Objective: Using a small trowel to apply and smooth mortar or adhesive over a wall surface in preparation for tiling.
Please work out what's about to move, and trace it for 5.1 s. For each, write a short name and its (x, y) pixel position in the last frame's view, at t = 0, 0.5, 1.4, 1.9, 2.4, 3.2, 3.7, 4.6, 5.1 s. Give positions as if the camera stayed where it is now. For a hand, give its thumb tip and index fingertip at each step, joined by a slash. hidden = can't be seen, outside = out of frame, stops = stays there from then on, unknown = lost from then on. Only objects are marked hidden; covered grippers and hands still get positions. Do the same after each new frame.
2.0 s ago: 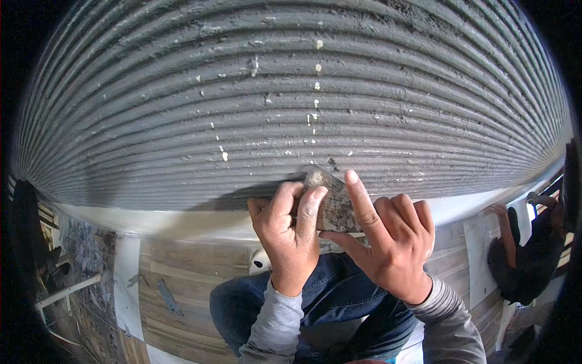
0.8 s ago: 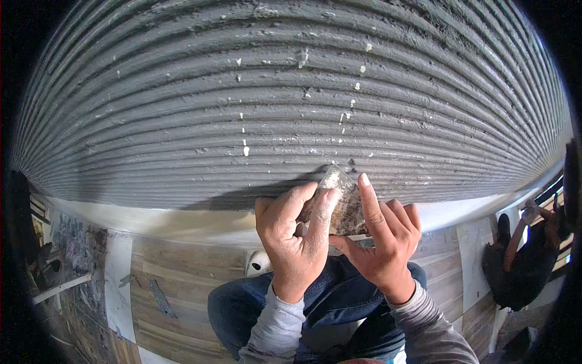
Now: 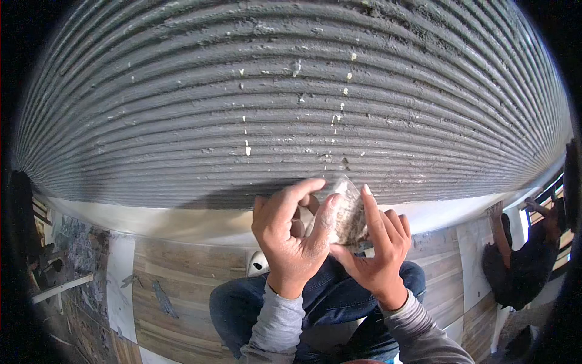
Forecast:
small pointed trowel with wooden handle: (346, 212) (348, 257) (338, 195) (345, 193) (352, 192) (346, 187) (353, 191) (351, 193) (333, 190)
small flat grey scraper: (305, 217) (294, 199) (279, 216) (272, 224) (274, 224) (273, 224) (277, 223) (278, 225) (270, 222)
left hand: (332, 196)/(321, 189) (323, 160)/(310, 157) (340, 206)/(325, 197) (343, 208)/(328, 198) (351, 206)/(330, 203) (355, 203)/(332, 195) (359, 203)/(334, 197) (351, 206)/(332, 199) (334, 199)/(324, 193)
right hand: (323, 245)/(366, 185) (343, 274)/(361, 240) (350, 228)/(370, 166) (357, 228)/(364, 164) (360, 228)/(365, 163) (358, 225)/(360, 156) (362, 227)/(366, 160) (357, 229)/(363, 162) (345, 227)/(345, 161)

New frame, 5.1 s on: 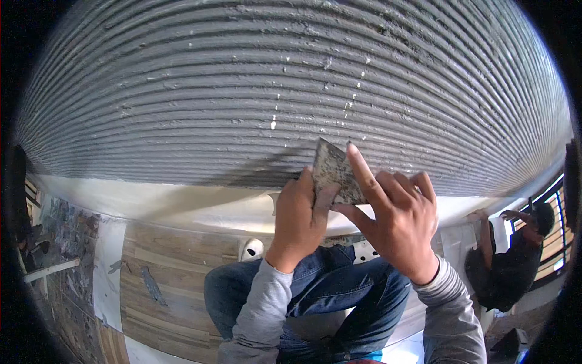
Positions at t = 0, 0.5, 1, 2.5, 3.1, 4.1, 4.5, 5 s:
small pointed trowel with wooden handle: (336, 175) (353, 181) (346, 181) (334, 173) (336, 181) (340, 176) (350, 176) (338, 176)
left hand: (335, 184)/(325, 180) (351, 192)/(334, 190) (341, 193)/(329, 190) (330, 178)/(313, 187) (331, 182)/(313, 189) (333, 179)/(321, 180) (343, 180)/(327, 180) (336, 178)/(323, 181)
right hand: (344, 209)/(351, 147) (353, 218)/(372, 155) (346, 214)/(365, 156) (326, 209)/(356, 150) (324, 216)/(359, 155) (343, 212)/(360, 146) stops

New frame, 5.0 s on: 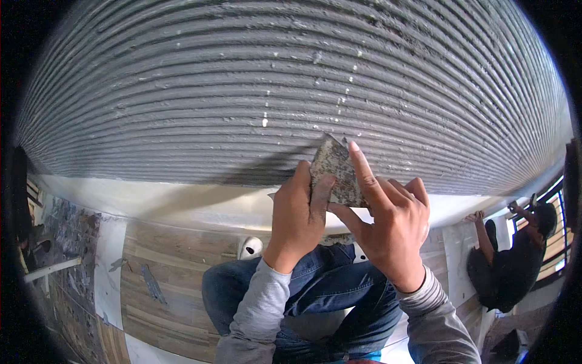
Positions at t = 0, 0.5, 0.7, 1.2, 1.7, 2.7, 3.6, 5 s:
small pointed trowel with wooden handle: (336, 174) (345, 174) (339, 175) (331, 174) (335, 173) (334, 175) (332, 174) (301, 254)
small flat grey scraper: (272, 197) (276, 199) (273, 197) (269, 195) (271, 197) (267, 196) (263, 198) (265, 155)
left hand: (334, 176)/(320, 179) (336, 180)/(321, 179) (332, 177)/(320, 179) (332, 176)/(321, 176) (330, 173)/(318, 179) (330, 175)/(319, 177) (326, 172)/(314, 181) (283, 131)/(282, 132)
right hand: (340, 211)/(357, 143) (337, 209)/(360, 144) (339, 211)/(357, 145) (336, 213)/(354, 146) (337, 210)/(354, 142) (337, 213)/(358, 145) (334, 213)/(357, 146) (302, 272)/(307, 236)

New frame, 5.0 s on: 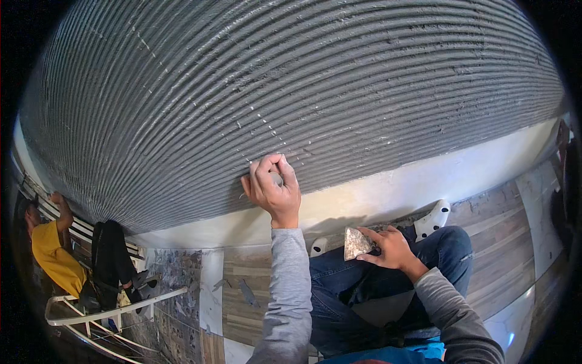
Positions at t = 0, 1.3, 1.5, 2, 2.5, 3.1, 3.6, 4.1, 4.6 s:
small pointed trowel with wooden handle: (357, 244) (330, 180) (328, 179) (327, 175) (329, 173) (328, 175) (329, 173) (271, 212) (291, 203)
left hand: (283, 156)/(279, 158) (324, 185)/(327, 202) (316, 182)/(326, 192) (311, 177)/(323, 190) (312, 175)/(322, 189) (311, 178)/(326, 186) (309, 177)/(324, 181) (240, 208)/(257, 209) (263, 199)/(280, 205)
right hand: (359, 260)/(360, 227) (340, 212)/(333, 153) (337, 209)/(331, 151) (335, 210)/(327, 148) (337, 205)/(330, 149) (336, 205)/(322, 150) (335, 204)/(322, 149) (321, 167)/(334, 161) (319, 230)/(330, 197)

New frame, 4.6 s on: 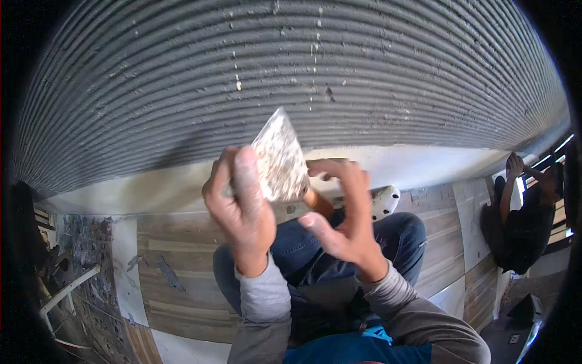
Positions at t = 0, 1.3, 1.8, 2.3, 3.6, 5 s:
small pointed trowel with wooden handle: (280, 161) (298, 139) (304, 140) (304, 138) (300, 142) (310, 132)
left hand: (240, 148)/(256, 162) (274, 101)/(274, 136) (282, 102)/(282, 141) (270, 103)/(275, 136) (262, 111)/(275, 136) (277, 100)/(288, 121)
right hand: (305, 204)/(327, 161) (281, 188)/(318, 145) (292, 190)/(328, 145) (293, 190)/(325, 146) (292, 190)/(324, 144) (299, 183)/(335, 133)

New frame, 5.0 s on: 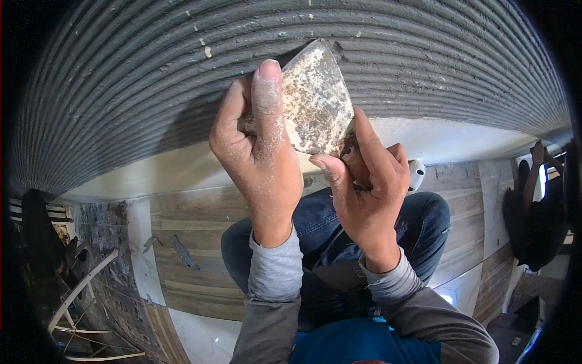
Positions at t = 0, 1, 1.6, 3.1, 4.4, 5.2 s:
small pointed trowel with wooden handle: (316, 103) (370, 100) (300, 109) (355, 108) (355, 107) (319, 117)
small flat grey scraper: (246, 125) (251, 148) (240, 142) (237, 151) (238, 147) (264, 150)
left hand: (264, 64)/(285, 91) (339, 73)/(329, 107) (255, 84)/(261, 124) (316, 83)/(310, 114) (306, 80)/(313, 111) (278, 94)/(286, 127)
right hand: (306, 165)/(350, 103) (356, 147)/(392, 114) (301, 165)/(331, 107) (344, 161)/(371, 111) (347, 163)/(379, 109) (323, 174)/(350, 116)

